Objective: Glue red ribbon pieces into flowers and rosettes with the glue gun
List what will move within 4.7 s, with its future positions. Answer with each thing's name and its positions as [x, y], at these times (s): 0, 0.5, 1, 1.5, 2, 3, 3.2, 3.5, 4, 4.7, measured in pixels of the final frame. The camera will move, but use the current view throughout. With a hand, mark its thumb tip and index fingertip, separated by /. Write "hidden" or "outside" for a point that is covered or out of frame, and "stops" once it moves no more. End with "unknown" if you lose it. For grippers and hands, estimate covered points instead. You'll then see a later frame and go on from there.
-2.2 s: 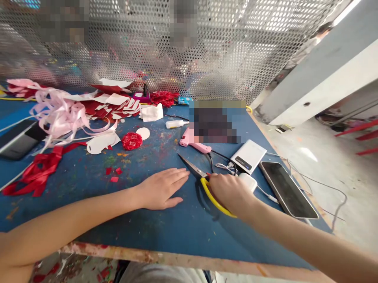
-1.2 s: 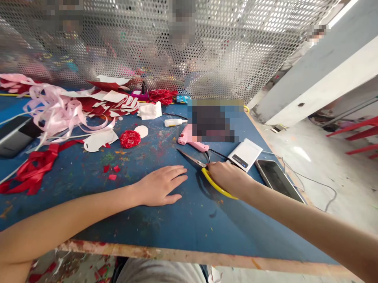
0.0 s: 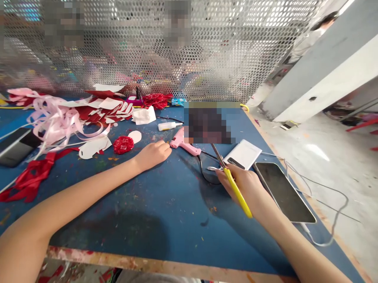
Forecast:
scissors with red and yellow handles: [227, 171] [221, 172] [218, 173] [217, 175] [215, 175] [213, 176] [213, 176] [212, 175] [210, 176] [213, 191]
left hand: [165, 151]/[166, 154] [164, 151]/[164, 155] [165, 151]/[166, 156] [162, 147]/[163, 149] [164, 158]/[163, 160] [169, 161]/[166, 163] [169, 161]/[166, 164] [173, 160]/[171, 163] [179, 159]/[177, 162] [164, 173]/[158, 176]
right hand: [215, 167]/[226, 181] [216, 172]/[225, 183] [215, 177]/[224, 186] [218, 178]/[224, 186] [219, 182]/[223, 186] [219, 183]/[222, 188] [219, 183]/[222, 188] [214, 179]/[221, 188] [216, 182]/[219, 188] [230, 184]/[227, 191]

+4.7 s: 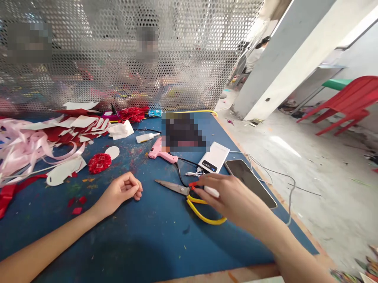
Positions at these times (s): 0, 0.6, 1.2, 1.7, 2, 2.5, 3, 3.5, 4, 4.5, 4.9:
small red ribbon scraps: [77, 204] [77, 204] [77, 204] [77, 204] [77, 204] [77, 204] [77, 204] [77, 204] [77, 204] [77, 204] [72, 197]
left hand: [141, 185]/[136, 189] [141, 190]/[143, 194] [143, 200]/[147, 202] [144, 198]/[148, 199] [129, 180]/[130, 182] [118, 172]/[122, 171] [112, 167]/[115, 167] [112, 167]/[115, 165] [100, 162]/[102, 160] [20, 223]/[40, 200] [70, 220]/[84, 197]
right hand: [198, 186]/[198, 192] [231, 167]/[231, 161] [225, 164]/[226, 157] unknown

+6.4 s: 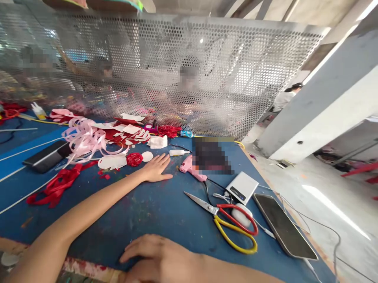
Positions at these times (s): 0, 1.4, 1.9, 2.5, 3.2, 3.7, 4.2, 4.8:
left hand: [172, 178]/[171, 161] [164, 158]/[164, 157] unknown
right hand: outside [179, 239]/[173, 243] [181, 220]/[177, 224] [181, 221]/[176, 225] [179, 222]/[175, 226] stops

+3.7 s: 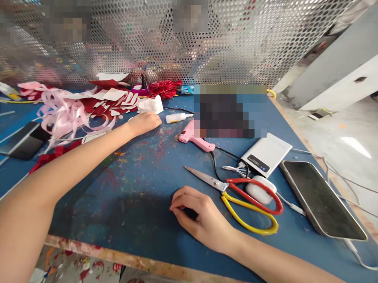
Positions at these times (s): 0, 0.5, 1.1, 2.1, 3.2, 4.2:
left hand: [156, 121]/[157, 124] [155, 123]/[155, 126] [156, 123]/[155, 126] [158, 129]/[159, 124] [158, 125]/[158, 127] [156, 124]/[158, 126]

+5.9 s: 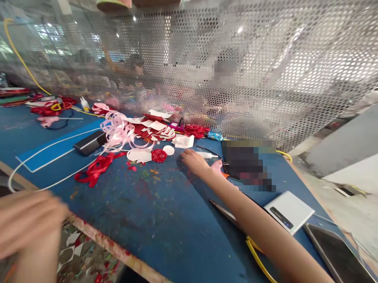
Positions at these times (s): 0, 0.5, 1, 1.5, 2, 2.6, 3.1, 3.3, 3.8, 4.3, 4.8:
red ribbon rosette: [159, 156] [160, 156] [171, 182] [172, 186] [174, 186] [176, 173] [173, 167] [174, 167] [177, 171] [180, 190] [180, 190]
long red satin ribbon: [96, 169] [96, 169] [96, 169] [96, 169] [96, 169] [96, 169] [96, 169] [96, 169] [96, 169] [108, 157] [96, 166]
right hand: [182, 162]/[183, 159] [181, 163]/[181, 157] [180, 163]/[180, 157] [179, 159]/[179, 154] [177, 156]/[178, 152] [187, 152]/[181, 158] [179, 161]/[176, 162] [179, 161]/[176, 161] [182, 165]/[179, 165] [177, 153]/[169, 151] [113, 156]/[114, 150]

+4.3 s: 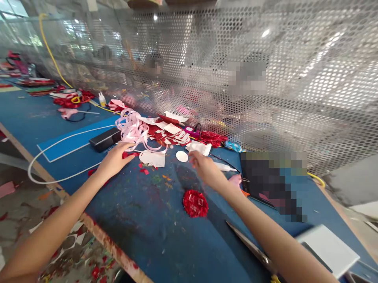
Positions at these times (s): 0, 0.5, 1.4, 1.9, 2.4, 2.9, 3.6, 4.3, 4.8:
scissors with red and yellow handles: [272, 270] [272, 270] [272, 270] [272, 270] [274, 275] outside [201, 204] [179, 177] [175, 177]
long red satin ribbon: [121, 157] [107, 164] [166, 166] [159, 209] [158, 202] [152, 203] [147, 188] [150, 175] [147, 175]
left hand: [136, 155]/[137, 148] [98, 160]/[105, 159] [133, 166]/[135, 170] [126, 164]/[136, 158] [159, 201]/[163, 202] [152, 203]/[155, 202] [153, 180]/[154, 175] [153, 165]/[152, 163] [150, 162]/[149, 161]
right hand: [194, 163]/[185, 159] [126, 157]/[127, 150] [252, 161]/[254, 165] outside outside outside [193, 211]/[213, 207] [174, 183]/[188, 175] [171, 185]/[185, 175]

